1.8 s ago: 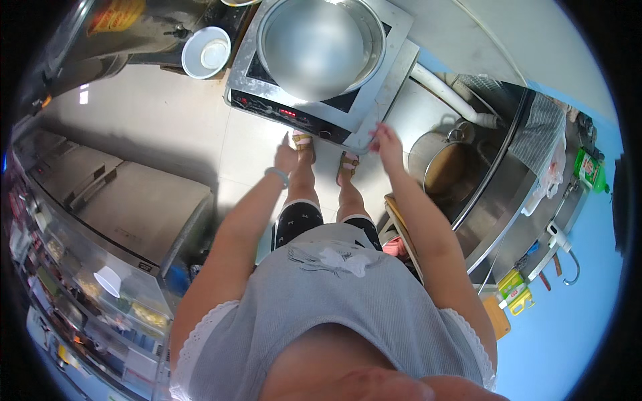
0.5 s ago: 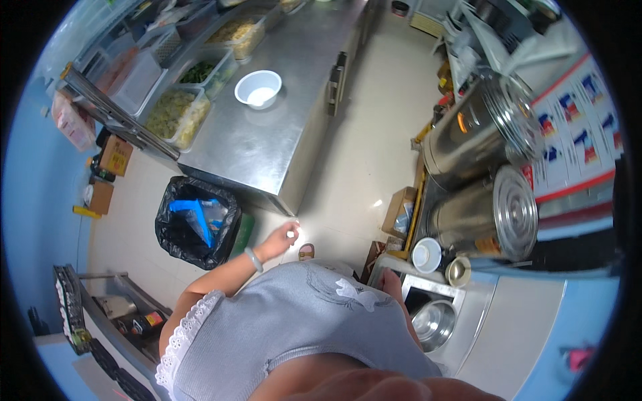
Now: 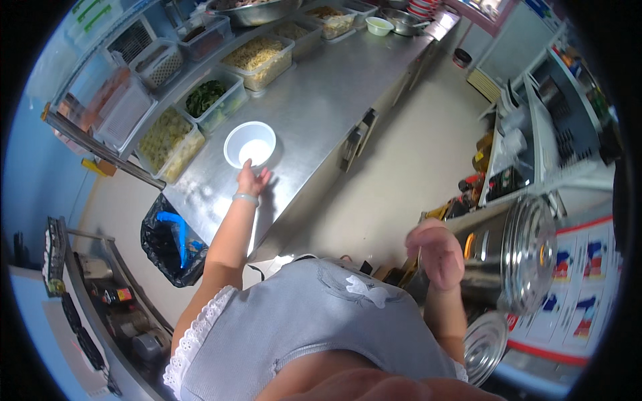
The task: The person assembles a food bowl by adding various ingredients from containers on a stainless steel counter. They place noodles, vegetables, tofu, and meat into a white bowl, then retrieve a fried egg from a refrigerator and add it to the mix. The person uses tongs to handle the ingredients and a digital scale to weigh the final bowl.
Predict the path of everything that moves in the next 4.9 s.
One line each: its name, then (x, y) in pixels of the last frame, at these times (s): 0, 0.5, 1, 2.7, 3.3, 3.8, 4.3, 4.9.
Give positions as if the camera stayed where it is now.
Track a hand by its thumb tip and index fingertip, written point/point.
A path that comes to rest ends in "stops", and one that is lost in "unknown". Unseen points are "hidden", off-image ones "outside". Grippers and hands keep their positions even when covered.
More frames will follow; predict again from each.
white plastic bowl: (250, 145) (245, 145) (229, 156) (202, 162) (210, 157) (228, 142) (231, 134) (238, 130)
handful of chopped cabbage: hidden hidden hidden (178, 127) (216, 167) (223, 134) (223, 134) hidden
handful of leafy greens: hidden hidden hidden hidden hidden hidden (224, 103) (279, 182)
left hand: (249, 156)/(252, 165) (237, 184)/(242, 185) (228, 198)/(233, 200) (225, 197)/(227, 196) (232, 190)/(235, 189) (242, 179)/(244, 179) (244, 171)/(247, 172) (254, 162)/(255, 164)
right hand: (455, 253)/(414, 238) (478, 67)/(445, 106) (321, 121)/(315, 122) (184, 132)/(180, 129) (228, 170)/(224, 175) (209, 111)/(203, 102) (214, 97)/(214, 91) (249, 134)/(241, 131)

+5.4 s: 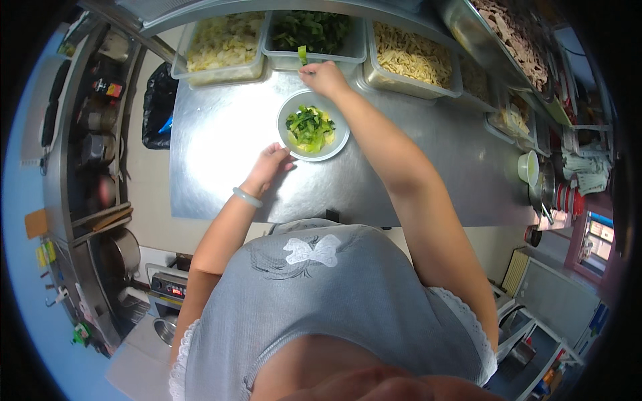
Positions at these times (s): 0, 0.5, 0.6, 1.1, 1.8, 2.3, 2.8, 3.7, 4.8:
white plastic bowl: (313, 124) (313, 128) (316, 129) (359, 126) (381, 127) (400, 127) stops
handful of yellow noodle strips: hidden hidden hidden hidden hidden (418, 60) (422, 64) (407, 123) (496, 139)
left hand: (288, 149)/(286, 153) (292, 156)/(293, 159) (296, 157)/(298, 159) (343, 153)/(344, 157) (368, 157)/(366, 158) (412, 106)/(420, 93) (394, 64)/(395, 57) (385, 129)/(393, 117) (379, 168)/(381, 165)
right hand: (301, 78)/(301, 71) (305, 41)/(299, 33) (305, 82)/(299, 77) (399, 72)/(403, 54) (409, 56)/(408, 42) (421, 57)/(429, 51) (432, 73)/(438, 64) (395, 158)/(393, 151) (464, 196)/(461, 193)

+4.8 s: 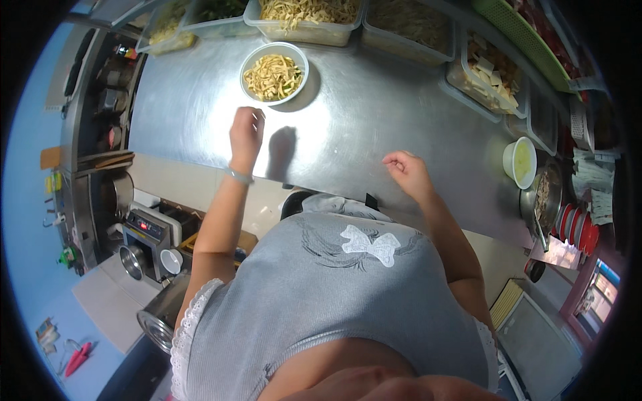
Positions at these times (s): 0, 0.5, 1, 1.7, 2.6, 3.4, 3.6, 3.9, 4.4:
white plastic bowl: (274, 74) (272, 74) (322, 86) (385, 94) (386, 91) stops
handful of thin pale noodles: hidden hidden hidden hidden (423, 34) (391, 102) (396, 94) (394, 93) (379, 105)
left hand: (260, 115)/(260, 111) (274, 92)/(266, 95) (291, 94)/(282, 73) (338, 108)/(338, 84) (352, 108)/(353, 85) (382, 106)/(393, 91) (388, 108)/(397, 99) (364, 100)/(376, 93) (378, 61)/(382, 51)
right hand: (389, 165)/(385, 161) (416, 164)/(414, 161) (426, 60)/(427, 46) (402, 29)/(401, 12) (431, 34)/(433, 25) (401, 99)/(395, 94) (415, 72)/(412, 67) (400, 71)/(399, 62) (391, 99)/(384, 93)

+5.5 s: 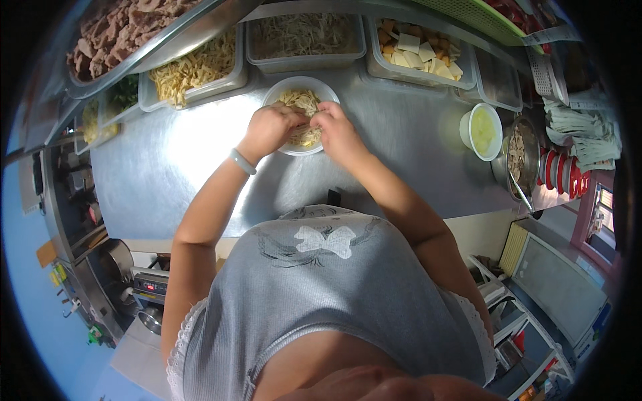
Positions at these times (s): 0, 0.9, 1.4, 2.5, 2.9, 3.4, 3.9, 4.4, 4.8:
white plastic bowl: (301, 115) (348, 123) (404, 133) (412, 135) stops
orange fried tofu cube: hidden hidden hidden hidden (431, 40) (426, 138) stops
orange fried tofu cube: hidden hidden hidden hidden hidden hidden (439, 61) (426, 126) (426, 126)
flat beige tofu slices: hidden hidden hidden hidden hidden hidden hidden (392, 46) (421, 76)
left hand: (296, 123)/(304, 117) (345, 142)/(345, 140) (393, 145)/(394, 136) (393, 153)/(400, 147) (390, 157)/(397, 150) (392, 150)/(399, 142) (390, 153)/(397, 146) stops
right hand: (324, 127)/(316, 124) (372, 123)/(362, 119) (419, 119)/(416, 114) (416, 21)/(415, 14) (426, 28)/(425, 21) (421, 73)/(416, 63) (431, 68)/(431, 61) (396, 39)/(399, 22) (426, 76)/(423, 66)

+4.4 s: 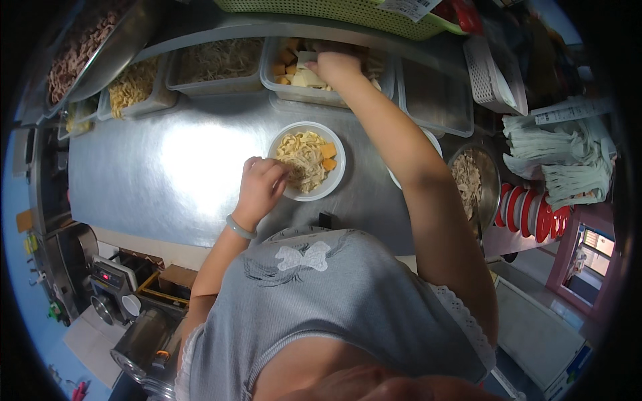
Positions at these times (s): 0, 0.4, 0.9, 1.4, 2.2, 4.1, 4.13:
flat beige tofu slices: (314, 68) (333, 97) (311, 154) (303, 144) stops
handful of pale green vegetable slices: hidden hidden (416, 148) (404, 152) (303, 167) hidden hidden
left hand: (281, 178)/(287, 170) (276, 180)/(282, 170) (305, 164)/(313, 144) (273, 189)/(286, 177) (269, 200)/(279, 188) (196, 228)/(191, 230) (195, 231)/(190, 234)
right hand: (311, 59)/(317, 41) (330, 95)/(331, 85) (385, 158)/(391, 141) (397, 164)/(398, 146) (317, 156)/(314, 142) (188, 272)/(187, 269) (184, 268)/(182, 265)

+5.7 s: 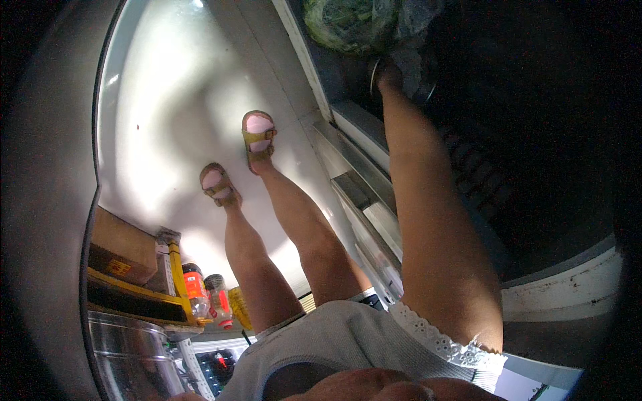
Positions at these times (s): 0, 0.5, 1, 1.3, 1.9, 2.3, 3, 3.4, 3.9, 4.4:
stainless steel refrigerator door: hidden hidden (19, 230) hidden (463, 306) hidden hidden hidden hidden hidden
handful of white tofu cubes: hidden hidden (435, 73) outside (497, 316) (495, 359) (504, 314) (494, 313) (493, 319) (493, 319)
right hand: (393, 65)/(403, 68) (409, 70)/(419, 73) (429, 64)/(440, 67) (496, 383)/(512, 363) (485, 291)/(491, 287) (495, 354)/(501, 348) (491, 290)/(495, 285) (479, 292)/(483, 283) (478, 290)/(484, 285) (473, 289)/(478, 282)

